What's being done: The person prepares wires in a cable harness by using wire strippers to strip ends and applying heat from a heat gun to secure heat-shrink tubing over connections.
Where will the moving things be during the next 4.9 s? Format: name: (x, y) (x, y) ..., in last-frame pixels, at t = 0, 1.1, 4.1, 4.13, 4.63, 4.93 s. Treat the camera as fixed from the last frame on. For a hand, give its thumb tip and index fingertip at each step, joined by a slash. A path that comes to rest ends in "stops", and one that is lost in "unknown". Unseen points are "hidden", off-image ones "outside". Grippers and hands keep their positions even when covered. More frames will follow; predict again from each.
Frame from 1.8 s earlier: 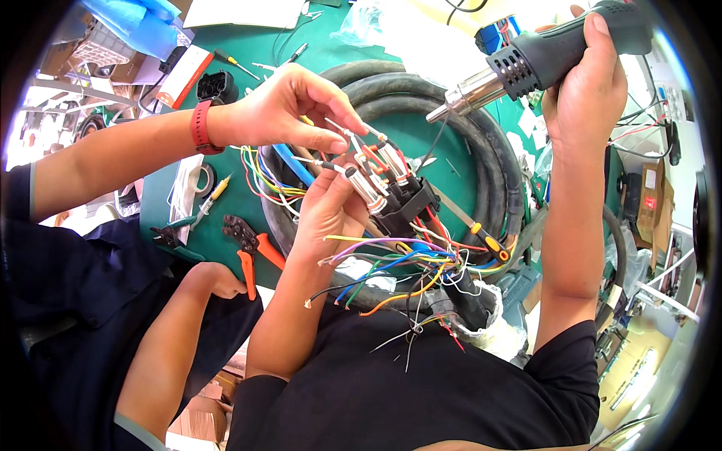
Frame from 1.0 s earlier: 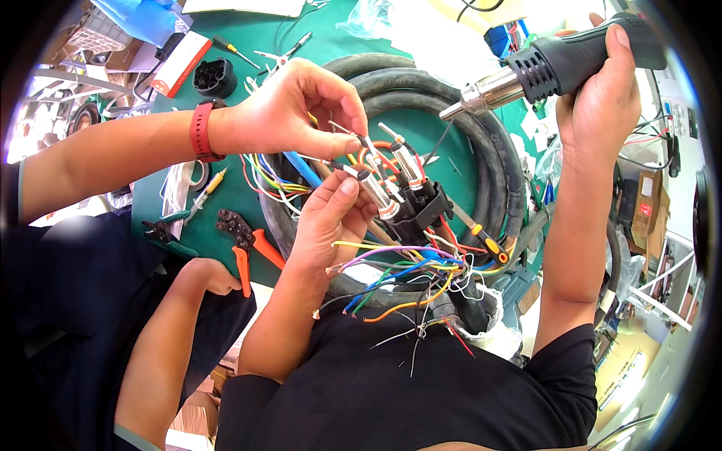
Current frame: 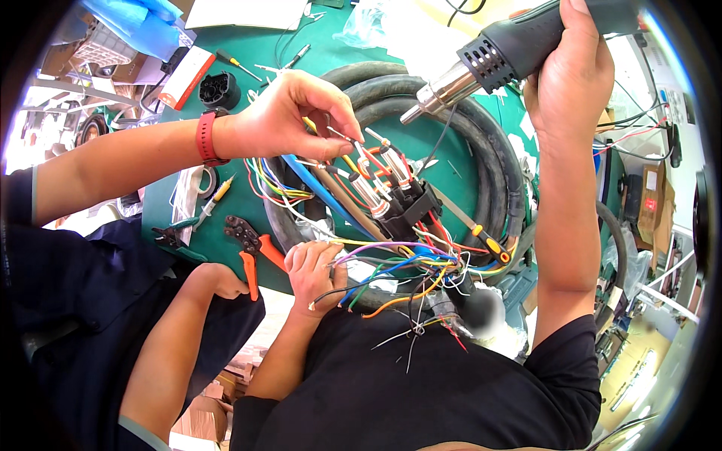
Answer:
black heat gun with metal nozzle: (504, 52) (489, 40) (442, 37) (441, 36) (437, 37) (431, 38)
right hand: (579, 2)/outside outside outside outside outside outside

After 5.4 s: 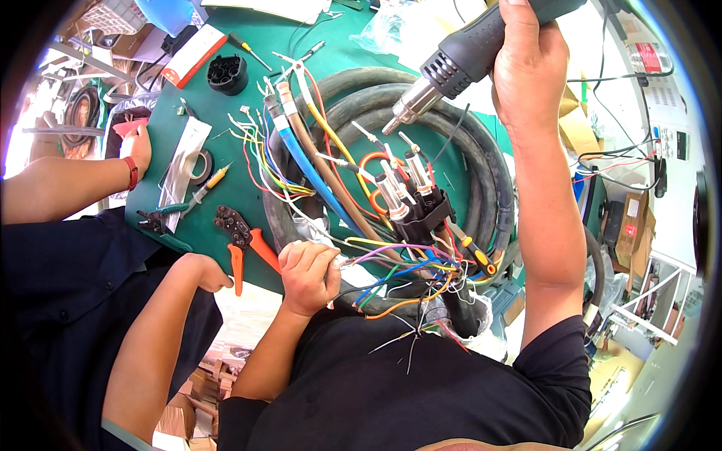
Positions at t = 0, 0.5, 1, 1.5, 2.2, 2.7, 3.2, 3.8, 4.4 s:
black heat gun with metal nozzle: (463, 55) (467, 60) (462, 60) (461, 73) (464, 77) (466, 53) (432, 62) (419, 61) (454, 33)
right hand: outside/(500, 3) outside/(505, 3) (515, 2)/(499, 11) (517, 26)/(492, 37) (519, 32)/(496, 40) outside outside outside outside

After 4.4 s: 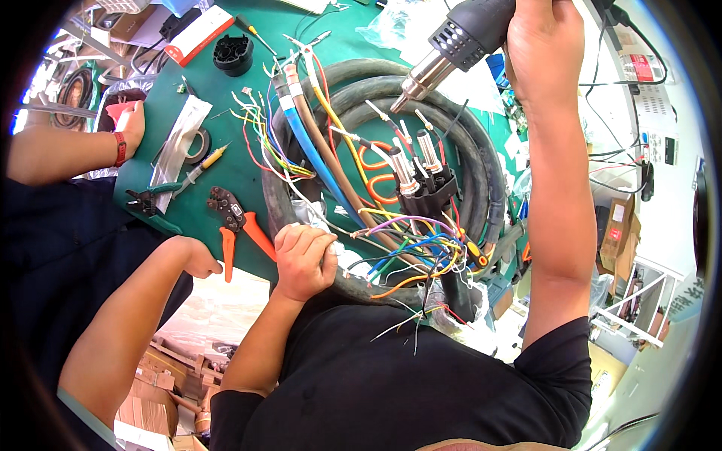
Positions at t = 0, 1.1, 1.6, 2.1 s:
black heat gun with metal nozzle: (472, 27) (442, 42) (428, 46) (429, 47)

